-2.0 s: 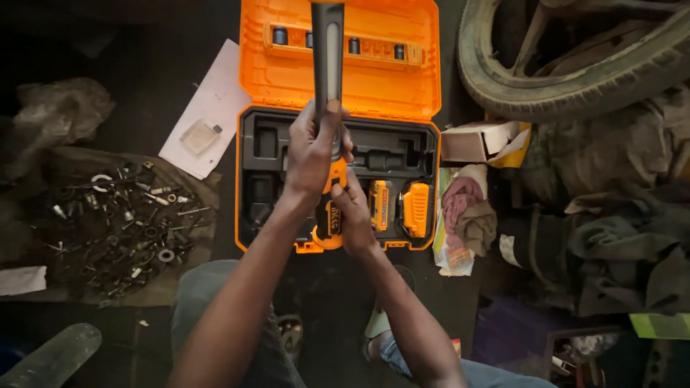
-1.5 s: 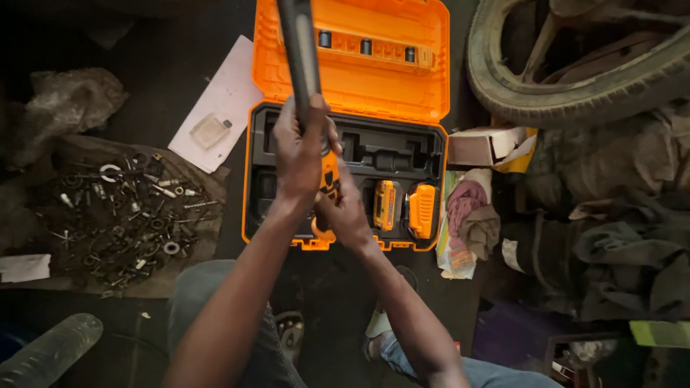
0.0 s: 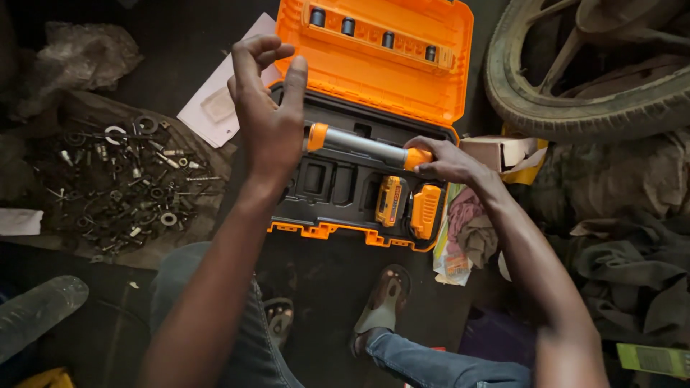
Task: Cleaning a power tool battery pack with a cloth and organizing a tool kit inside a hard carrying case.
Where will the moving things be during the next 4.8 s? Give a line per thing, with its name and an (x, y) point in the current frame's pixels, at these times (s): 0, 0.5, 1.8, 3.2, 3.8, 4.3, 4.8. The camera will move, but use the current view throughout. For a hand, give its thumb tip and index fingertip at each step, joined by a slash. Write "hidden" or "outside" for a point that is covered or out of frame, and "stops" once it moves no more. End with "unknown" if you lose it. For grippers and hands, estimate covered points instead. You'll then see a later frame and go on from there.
left hand: (299, 63)/(278, 43) (301, 74)/(280, 49) (302, 172)/(312, 145) (309, 171)/(310, 146) (308, 166)/(309, 145) (304, 172)/(303, 151) (306, 170)/(304, 148)
right hand: (416, 171)/(407, 149) (406, 170)/(398, 142) (437, 161)/(434, 133) (451, 181)/(459, 164) (433, 93)/(440, 74) (417, 61)/(418, 26) (401, 76)/(412, 44)

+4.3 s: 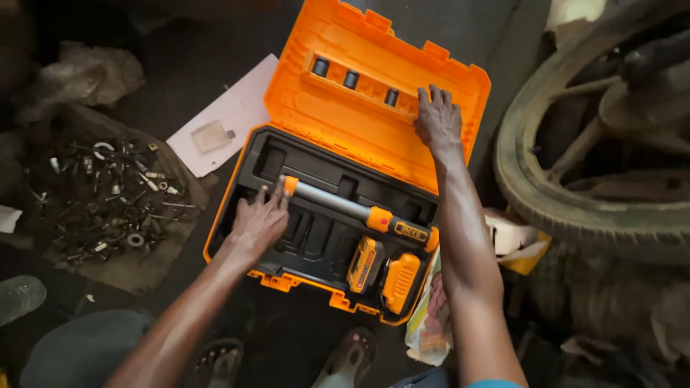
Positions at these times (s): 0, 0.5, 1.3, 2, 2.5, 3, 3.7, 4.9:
orange socket holder tray with black sockets: (377, 91) (372, 94) (356, 139) (353, 192) (339, 199) (334, 188) (345, 179) (340, 176)
left hand: (278, 213)/(283, 190) (281, 211)/(285, 189) (271, 209)/(278, 184) (272, 193)/(281, 134) (257, 188)/(289, 148) (233, 170)/(265, 145) (277, 156)/(294, 138) (264, 153)/(280, 139)
right hand: (416, 123)/(422, 91) (397, 135)/(414, 106) (380, 179)/(399, 145) (391, 236)/(408, 200) (377, 243)/(395, 206) (398, 243)/(408, 196) (407, 230)/(415, 191) (400, 226)/(408, 187)

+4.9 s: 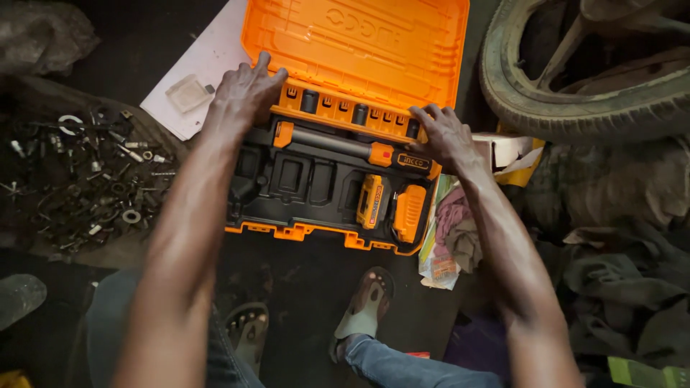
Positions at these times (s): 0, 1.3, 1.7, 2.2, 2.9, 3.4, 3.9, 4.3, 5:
orange socket holder tray with black sockets: (341, 111) (333, 163) (330, 178) (331, 187) (347, 157) (351, 149) (346, 151) (350, 149) (369, 113)
left hand: (261, 96)/(274, 79) (261, 142)/(276, 120) (264, 159)/(276, 139) (266, 173)/(271, 153) (265, 135)/(285, 116) (273, 139)/(288, 115) (269, 160)/(296, 116) (273, 153)/(282, 113) (279, 76)/(280, 75)
right hand: (409, 150)/(412, 109) (398, 196)/(401, 156) (396, 209)/(400, 171) (396, 219)/(398, 180) (411, 194)/(419, 153) (414, 187)/(419, 147) (414, 184)/(416, 147) (416, 186)/(417, 148) (468, 128)/(458, 118)

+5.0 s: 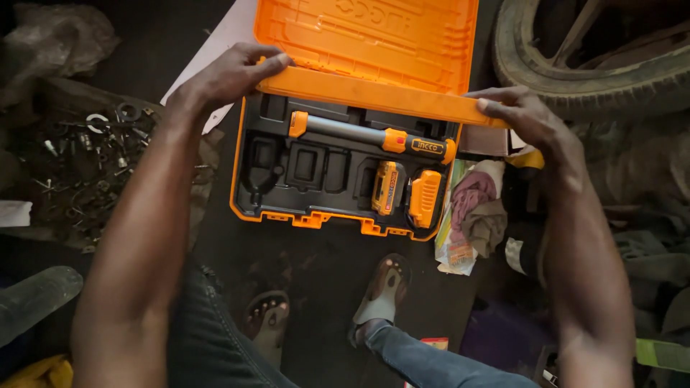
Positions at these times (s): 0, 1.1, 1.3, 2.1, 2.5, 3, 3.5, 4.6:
orange socket holder tray with black sockets: (377, 95) (375, 94) (376, 95) (374, 108) (375, 115) (364, 130) (363, 134) (356, 140)
left hand: (286, 61)/(287, 61) (277, 56)/(277, 68) (277, 57)/(278, 68) (284, 107)/(289, 71) (292, 148)/(298, 95) (288, 142)/(300, 101) (289, 143)/(303, 102) (271, 151)/(287, 103)
right hand: (479, 105)/(469, 97) (479, 99)/(473, 94) (477, 100)/(471, 97) (467, 137)/(460, 82) (461, 143)/(457, 93) (433, 164)/(438, 122) (430, 173)/(435, 128) (439, 178)/(437, 134)

